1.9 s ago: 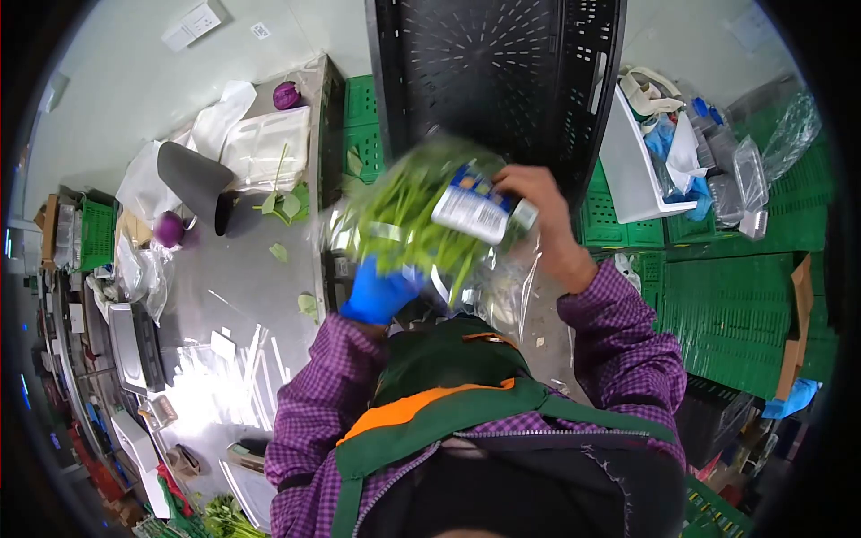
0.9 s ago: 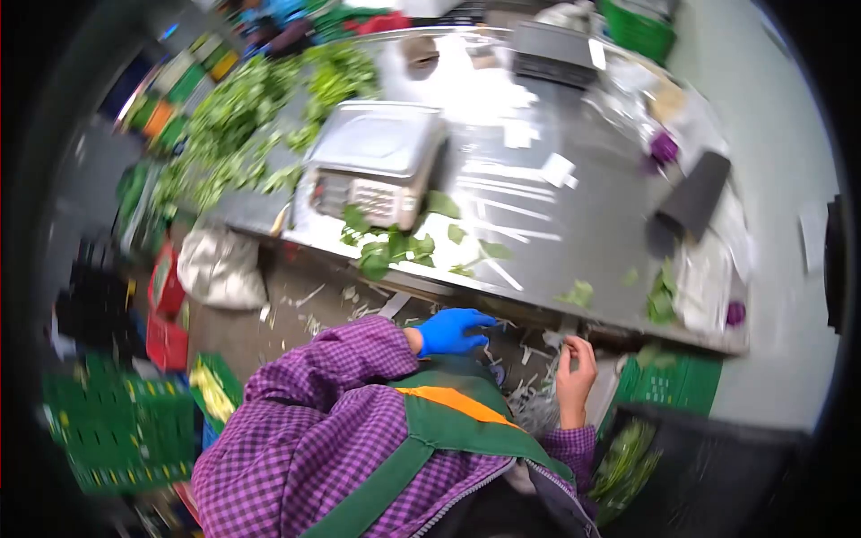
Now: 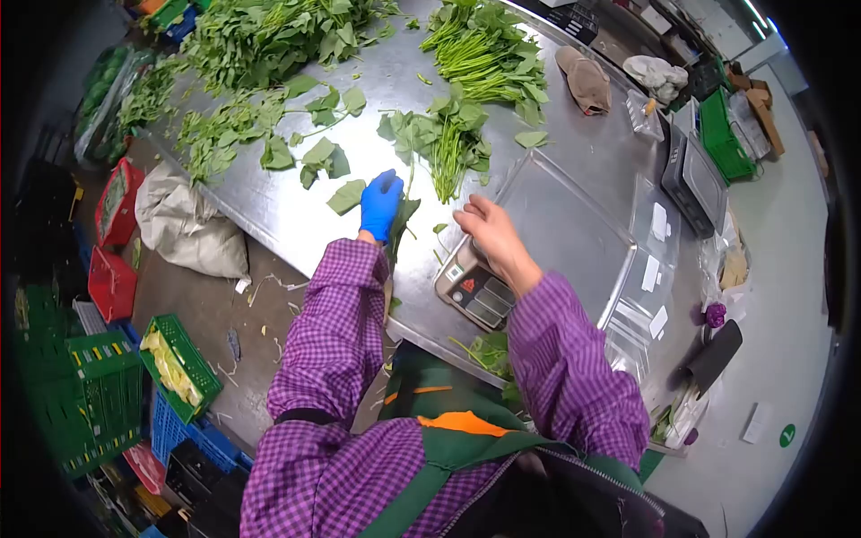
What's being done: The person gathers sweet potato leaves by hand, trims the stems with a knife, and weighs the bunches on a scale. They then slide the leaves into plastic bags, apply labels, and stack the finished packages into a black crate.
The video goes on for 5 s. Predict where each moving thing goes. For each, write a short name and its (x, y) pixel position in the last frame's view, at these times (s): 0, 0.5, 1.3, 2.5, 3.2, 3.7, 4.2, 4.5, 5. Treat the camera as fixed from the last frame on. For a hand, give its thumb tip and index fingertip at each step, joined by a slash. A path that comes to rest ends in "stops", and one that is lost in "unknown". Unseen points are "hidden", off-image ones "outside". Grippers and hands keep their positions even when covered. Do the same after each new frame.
bunch of sweet potato leaves: (441, 141) (449, 131) (587, 142) (661, 258) (573, 225) stops
large handful of sweet potato leaves: (491, 61) (491, 61) (509, 75) (595, 134) hidden hidden hidden hidden hidden
left hand: (401, 181)/(394, 171) (436, 150)/(435, 145) (498, 106)/(485, 68) (607, 193)/(586, 152) (550, 262)/(544, 236) (439, 353)/(430, 338) (469, 315)/(461, 298) (478, 313)/(473, 300) (400, 366)/(395, 358)
right hand: (455, 214)/(468, 201) (437, 164)/(461, 148) (570, 163)/(580, 158) (620, 276)/(648, 270) (645, 352)/(653, 337) (690, 346)/(698, 356) (695, 353)/(703, 356) (697, 354)/(706, 360) (695, 386)/(698, 392)

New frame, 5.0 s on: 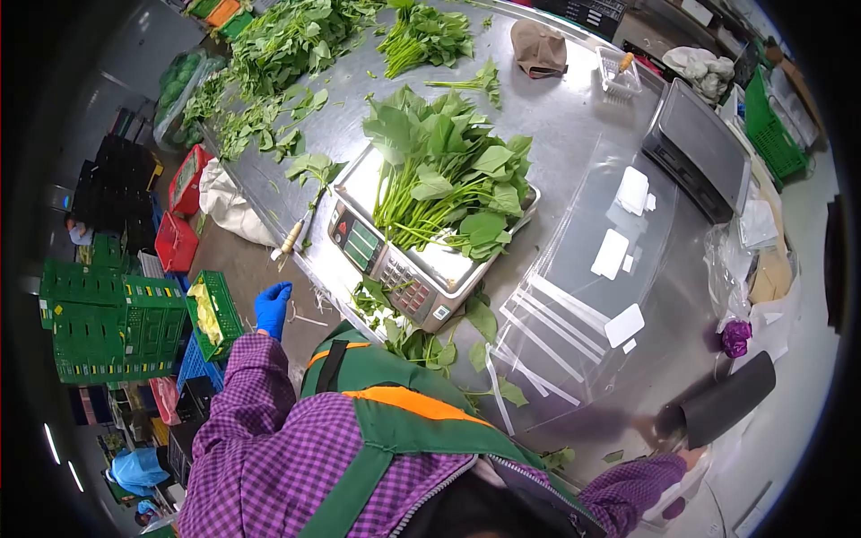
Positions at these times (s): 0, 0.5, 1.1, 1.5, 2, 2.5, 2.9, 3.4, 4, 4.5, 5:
bunch of sweet potato leaves: (444, 172) (444, 172) (441, 167) (437, 159) (440, 161) (437, 161) (433, 157) (427, 175) (427, 175) (451, 171) (618, 382)
curled black plastic sheet: (720, 401) (734, 400) (428, 251) (428, 251) (428, 251) (428, 251) (428, 251) (428, 251) (428, 251) (428, 251) (524, 362)
left hand: (287, 288)/(289, 282) (333, 241)/(336, 229) (381, 227)/(375, 210) (386, 227)/(378, 210) (394, 194)/(393, 196) (386, 193)/(392, 189) (351, 207)/(353, 201) (310, 284)/(320, 278) (348, 166)/(364, 163) (428, 173)/(449, 168) (554, 359)/(564, 343)
right hand: (698, 441)/(702, 450) (725, 423)/(740, 417) (402, 232)/(396, 211) (390, 218)/(389, 212) (382, 217)/(385, 216) (390, 193)/(391, 204) (394, 172)/(394, 186) (331, 282)/(346, 273) (439, 249)/(439, 251) (426, 192)/(451, 184) (545, 364)/(569, 377)

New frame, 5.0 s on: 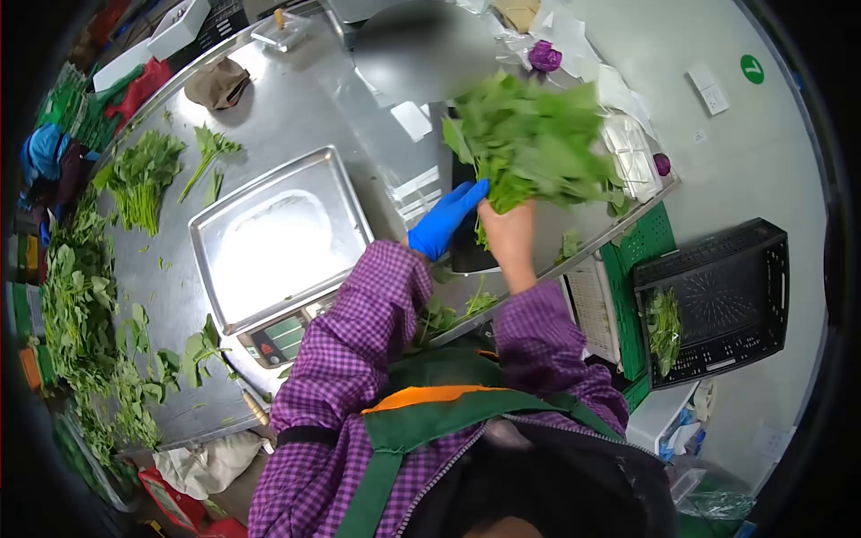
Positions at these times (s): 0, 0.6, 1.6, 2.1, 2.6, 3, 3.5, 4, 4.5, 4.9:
bunch of sweet potato leaves: (525, 151) (485, 182) (480, 168) (482, 169) (484, 169) (481, 170) (480, 170) (480, 170) (480, 170) (488, 164)
curled black plastic sheet: (471, 215) (472, 174) stops
small sprig of sweet potato leaves: (209, 155) (209, 155) (209, 155) (209, 155) (209, 155) (209, 155) (209, 155) (204, 156) (363, 125) hidden
left hand: (480, 190)/(468, 184) (458, 201)/(445, 185) (442, 228)/(425, 207) (454, 211)/(434, 192) (463, 208)/(433, 192) (468, 212)/(430, 189) (231, 198)/(232, 186) (193, 182)/(191, 178) (374, 193)/(371, 170) (492, 210)/(476, 196)
right hand: (480, 206)/(501, 190) (513, 216)/(526, 198) (484, 210)/(495, 208) (484, 217)/(486, 217) (478, 236)/(476, 237) (482, 296)/(479, 282) (448, 294)/(449, 290) (436, 297)/(437, 291) (508, 199)/(504, 195) (538, 193)/(534, 189)

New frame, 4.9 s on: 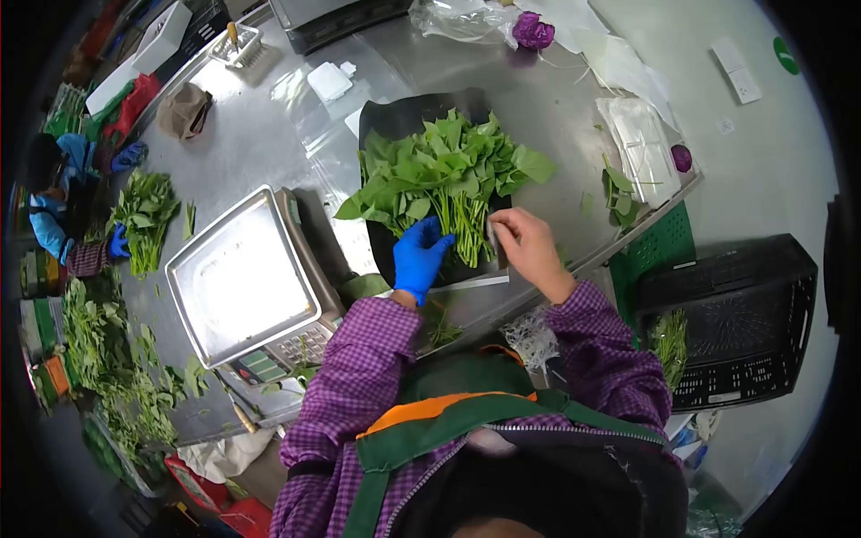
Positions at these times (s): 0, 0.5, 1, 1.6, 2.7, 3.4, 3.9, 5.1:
bunch of sweet potato leaves: (447, 182) (437, 186) (485, 150) (459, 189) (522, 254) (574, 288) (573, 293) (479, 262)
curled black plastic sheet: (433, 188) (429, 187) (474, 182) (468, 197) (500, 255) (541, 283) (535, 284) (468, 275)
clear plastic bag with label: hidden hidden (464, 150) (464, 150) (464, 150) (477, 202) (485, 239) (459, 158)
left hand: (449, 239)/(433, 221) (412, 242)/(383, 230) (467, 204)/(452, 162) (432, 227)/(398, 208) (509, 278)/(500, 274) (444, 188)/(428, 167) (478, 198)/(472, 190) (442, 243)/(432, 230)
right hand: (499, 223)/(496, 216) (488, 188)/(493, 158) (496, 205)/(499, 197) (486, 181)/(465, 132) (546, 284)/(529, 222) (550, 337)/(588, 288) (550, 339)/(587, 290) (523, 235)/(533, 213)

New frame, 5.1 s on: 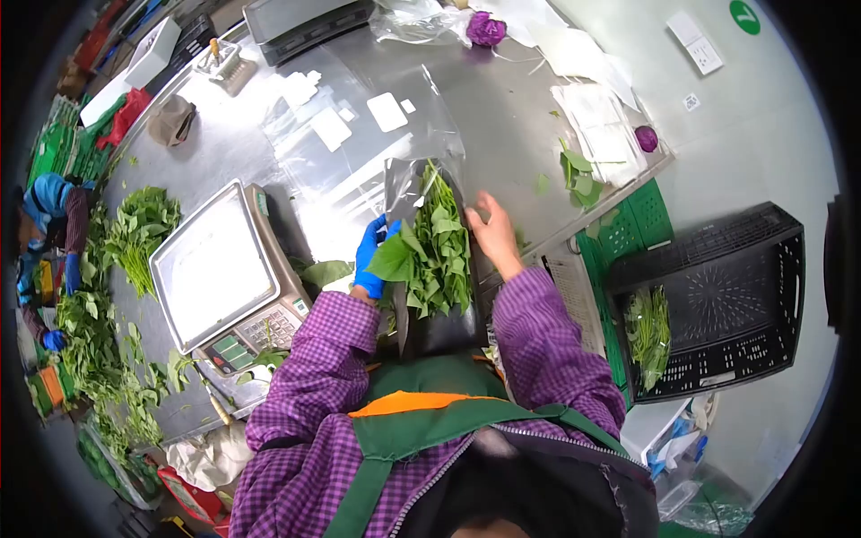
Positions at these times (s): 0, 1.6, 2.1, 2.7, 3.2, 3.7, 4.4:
bunch of sweet potato leaves: (433, 245) (427, 203) (411, 232) (414, 264) (424, 246) (433, 263) (436, 285)
curled black plastic sheet: (433, 266) (518, 169) (567, 56) (476, 124) stops
clear plastic bag with label: (410, 148) (385, 207) (423, 221) (434, 275) (445, 268) (450, 278) (452, 299)
left hand: (394, 227)/(387, 216) (373, 272)/(339, 164) (397, 282)/(333, 184) (381, 301)/(372, 284) (401, 294)/(397, 279) (447, 360)/(455, 356) (444, 380)/(451, 378)
right hand: (471, 214)/(482, 193) (541, 197)/(533, 162) unknown

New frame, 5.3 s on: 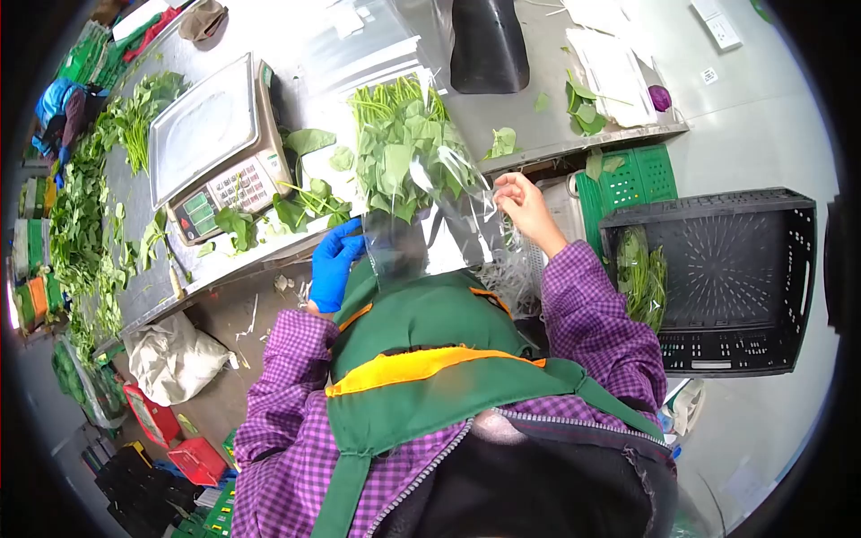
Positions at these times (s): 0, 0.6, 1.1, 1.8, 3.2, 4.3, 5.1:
bunch of sweet potato leaves: (406, 145) (404, 156) (402, 142) (401, 84) (537, 156) (419, 159) (410, 107)
clear plastic bag with label: (414, 175) (404, 156) (402, 142) (399, 81) (538, 156) (420, 159) (451, 102)
left hand: (360, 241)/(357, 222) (343, 199)/(352, 209) (417, 195)/(413, 144) (334, 100)/(337, 70) (501, 236)/(512, 189) (353, 185)/(356, 175) (506, 34)/(520, 16)
right hand: (497, 203)/(496, 184) (481, 170)/(479, 183) (471, 178)/(469, 186) (480, 85)/(478, 84) (549, 235)/(560, 195) (491, 157)/(476, 166) (472, 208)/(481, 199)

